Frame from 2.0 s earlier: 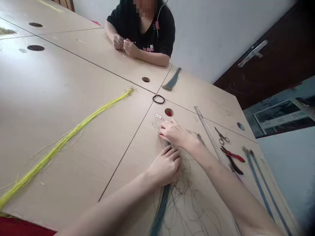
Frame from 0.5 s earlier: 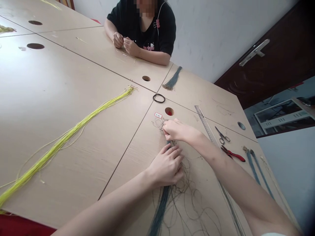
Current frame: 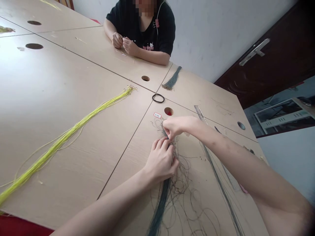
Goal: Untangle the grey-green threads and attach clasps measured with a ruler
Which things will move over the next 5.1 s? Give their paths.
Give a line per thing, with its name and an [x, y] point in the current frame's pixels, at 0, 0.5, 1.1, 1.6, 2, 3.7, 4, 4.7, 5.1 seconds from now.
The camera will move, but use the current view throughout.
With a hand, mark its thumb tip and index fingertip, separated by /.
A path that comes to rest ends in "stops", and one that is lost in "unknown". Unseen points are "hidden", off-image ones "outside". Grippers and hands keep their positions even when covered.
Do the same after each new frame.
single grey-green thread: hidden hidden [171, 137] [170, 136] [170, 134] hidden hidden outside [224, 188]
left hand: [175, 157]/[176, 149] [174, 154]/[174, 142] [168, 138]/[170, 136] [169, 135]/[168, 137] [167, 135]/[167, 138] [172, 152]/[169, 135] stops

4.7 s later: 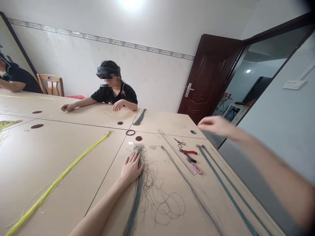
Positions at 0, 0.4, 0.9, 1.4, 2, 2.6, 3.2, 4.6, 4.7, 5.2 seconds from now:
tangled grey-green thread bundle: [139, 182] [139, 182] [139, 182] [139, 182] [139, 182] [138, 175] [128, 172] [114, 167] [114, 166] [109, 175]
single grey-green thread: [197, 131] [182, 175] [182, 174] [185, 178] hidden hidden hidden hidden hidden hidden
right hand: [199, 123]/[198, 127] [160, 144]/[162, 145] [165, 144]/[164, 146] [175, 158]/[168, 157] [149, 167]/[147, 158] [133, 159]/[139, 147] [127, 154]/[134, 144] [122, 144]/[129, 137] [127, 142]/[133, 135] [145, 188]/[138, 181]

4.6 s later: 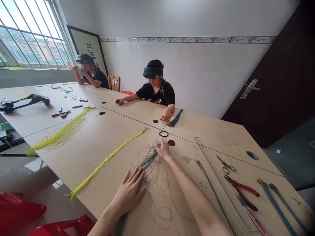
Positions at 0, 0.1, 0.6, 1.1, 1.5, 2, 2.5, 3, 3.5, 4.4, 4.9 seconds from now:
left hand: [145, 188]/[147, 172] [144, 187]/[146, 171] [147, 195]/[150, 179] [138, 199]/[142, 186] [139, 198]/[142, 185] [138, 197]/[142, 186] [137, 197]/[141, 188] [142, 193]/[144, 182] [141, 194]/[144, 182] stops
right hand: [155, 144]/[162, 138] [160, 144]/[166, 138] [174, 211]/[166, 196] [163, 195]/[160, 193] [145, 176]/[145, 176] [145, 177]/[146, 178] [147, 175]/[149, 176] [146, 175]/[147, 178] [143, 174]/[144, 174] stops

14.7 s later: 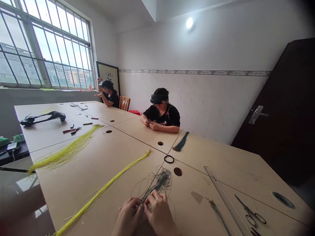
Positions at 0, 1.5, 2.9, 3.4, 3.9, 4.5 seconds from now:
single grey-green thread: hidden [157, 190] hidden hidden outside outside
left hand: [142, 205]/[143, 210] [150, 222]/[151, 199] [153, 225]/[150, 200] stops
right hand: [148, 205]/[144, 206] [157, 188]/[157, 190] unknown

